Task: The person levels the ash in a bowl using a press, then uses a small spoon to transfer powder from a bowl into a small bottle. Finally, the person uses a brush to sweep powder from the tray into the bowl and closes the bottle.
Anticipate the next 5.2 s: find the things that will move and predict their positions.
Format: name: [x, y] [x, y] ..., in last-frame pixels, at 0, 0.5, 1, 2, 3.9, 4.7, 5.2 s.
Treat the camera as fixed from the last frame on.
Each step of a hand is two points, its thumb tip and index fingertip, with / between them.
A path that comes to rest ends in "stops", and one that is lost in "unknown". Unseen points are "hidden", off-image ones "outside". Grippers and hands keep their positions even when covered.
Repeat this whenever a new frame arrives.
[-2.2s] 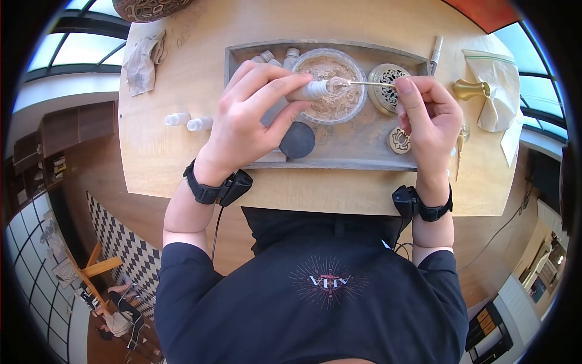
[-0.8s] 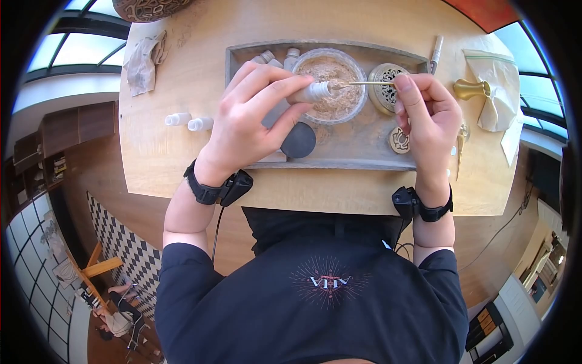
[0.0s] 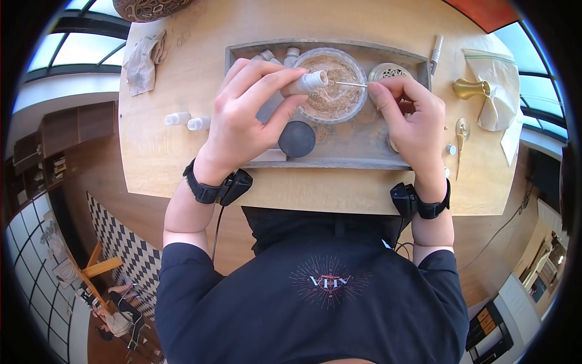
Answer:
small thin brass spoon: [354, 85] [369, 80] [366, 85] [364, 84] [357, 87] [364, 84] [365, 82]
right hand: [372, 86]/[376, 90] [395, 80]/[392, 87] [391, 90]/[394, 91] [391, 83]/[388, 88] [376, 85]/[380, 89] [386, 86]/[386, 88] [388, 90]/[394, 91]

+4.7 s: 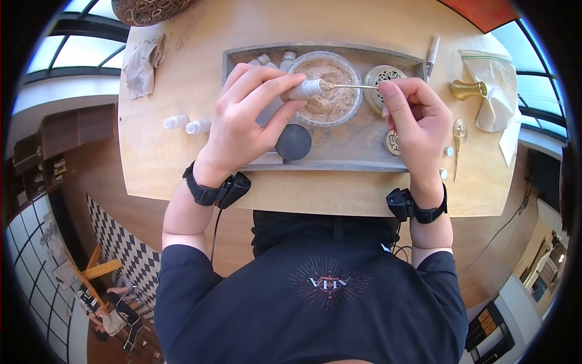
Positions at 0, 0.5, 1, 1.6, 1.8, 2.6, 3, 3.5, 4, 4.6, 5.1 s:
small translucent plastic bottle: [302, 90] [300, 87] [285, 79] [283, 79] [285, 77] [305, 97] [297, 87] [301, 91] stops
small thin brass spoon: [358, 86] [360, 85] [350, 94] [357, 85] [362, 81] [352, 99] [350, 89] [365, 83] [361, 93] [358, 83] [351, 93]
left hand: [293, 102]/[302, 78] [293, 100]/[298, 77] [283, 92]/[277, 69] [285, 89]/[277, 71] [286, 91]/[280, 71] [292, 104]/[301, 82] [291, 98]/[292, 78] [294, 102]/[297, 81] [292, 102]/[298, 81] [291, 101]/[295, 79] [292, 104]/[299, 82]
right hand: [380, 88]/[381, 90] [383, 92]/[388, 93] [365, 94]/[369, 96] [377, 84]/[375, 90] [386, 80]/[382, 88] [375, 99]/[379, 97] [365, 89]/[370, 93] [392, 82]/[387, 90] [383, 95]/[387, 95] [381, 80]/[380, 86] [371, 98]/[377, 93]

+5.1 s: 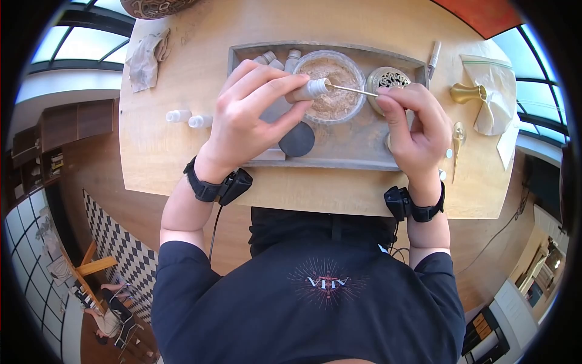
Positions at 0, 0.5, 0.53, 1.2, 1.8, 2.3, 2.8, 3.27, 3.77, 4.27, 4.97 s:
small translucent plastic bottle: [307, 90] [300, 83] [301, 81] [303, 79] [301, 79] [300, 79] [307, 88] [306, 88] [306, 84] [308, 90] [305, 84]
small thin brass spoon: [356, 91] [366, 79] [365, 76] [353, 92] [349, 101] [354, 92] [368, 82] [366, 90] [356, 89] [363, 85] [352, 91]
left hand: [298, 100]/[306, 79] [295, 94]/[299, 72] stops
right hand: [376, 96]/[382, 92] [388, 89]/[393, 90] [384, 88]/[389, 88] [373, 94]/[379, 93] [370, 101]/[375, 101] [372, 88]/[376, 92] [393, 82]/[389, 85] [388, 92]/[392, 93] [374, 87]/[376, 91] [383, 87]/[382, 89] [372, 89]/[374, 91]

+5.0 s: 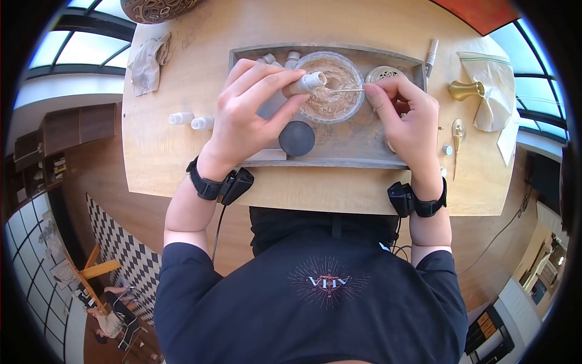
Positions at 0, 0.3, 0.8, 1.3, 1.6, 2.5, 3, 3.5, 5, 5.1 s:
small translucent plastic bottle: [305, 85] [307, 88] [308, 92] [300, 84] [296, 81] [291, 76] [294, 77] [307, 88] stops
small thin brass spoon: [350, 90] [369, 79] [354, 95] [359, 88] [354, 90] [357, 89] [353, 87] [365, 82] [368, 78] [364, 81]
left hand: [297, 96]/[303, 75] [298, 99]/[305, 77] [299, 101]/[307, 80] [292, 96]/[294, 74] [289, 91]/[289, 69] [291, 87]/[287, 67] [292, 89]/[289, 70] [298, 99]/[304, 78] stops
right hand: [370, 88]/[373, 90] [391, 79]/[387, 82] [373, 97]/[378, 94] [379, 88]/[382, 89] [372, 91]/[377, 92] [375, 93]/[381, 94] [371, 88]/[374, 88] [391, 82]/[388, 85] [392, 77]/[386, 80] [389, 79]/[383, 82]

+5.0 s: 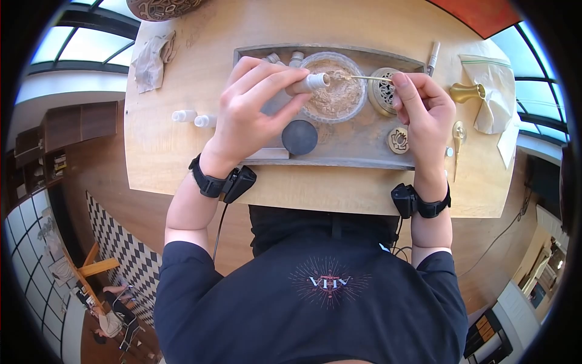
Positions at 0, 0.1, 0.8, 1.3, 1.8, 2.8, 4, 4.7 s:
small translucent plastic bottle: [307, 84] [308, 86] [305, 82] [299, 74] [292, 73] [294, 73] [293, 70] [291, 75]
small thin brass spoon: [371, 78] [367, 81] [373, 80] [369, 80] [353, 93] [355, 94] stops
brass-handled brush: [457, 151] [457, 151] [457, 151] [457, 151] [457, 151] [457, 151] [456, 152] [340, 98]
left hand: [300, 94]/[306, 74] [301, 95]/[307, 75] [300, 93]/[303, 72] [295, 86]/[294, 63] [296, 86]/[288, 67] stops
right hand: [394, 77]/[389, 81] [391, 80]/[386, 83] [394, 88]/[398, 87] [389, 84]/[390, 84] [368, 96]/[377, 99] [370, 101]/[378, 100] [458, 170]/[462, 170] [373, 120]/[379, 118]

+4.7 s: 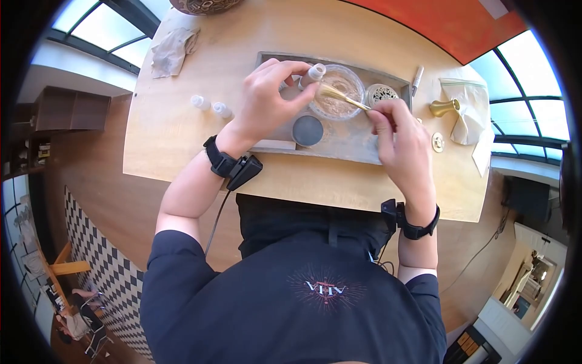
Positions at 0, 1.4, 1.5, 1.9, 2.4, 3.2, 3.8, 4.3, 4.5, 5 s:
brass-handled brush: [347, 99] [312, 122] [341, 96] [312, 99] [324, 86] [331, 68] [340, 67] [350, 75] [351, 68] [359, 64]
right hand: [374, 114]/[379, 113] [344, 124]/[351, 123] [351, 116]/[359, 117] [339, 108]/[346, 107] [353, 91]/[362, 92] [359, 77]/[367, 80] [370, 75]/[377, 76] [377, 83]/[381, 84] [379, 77]/[382, 78] [383, 74]/[386, 76]

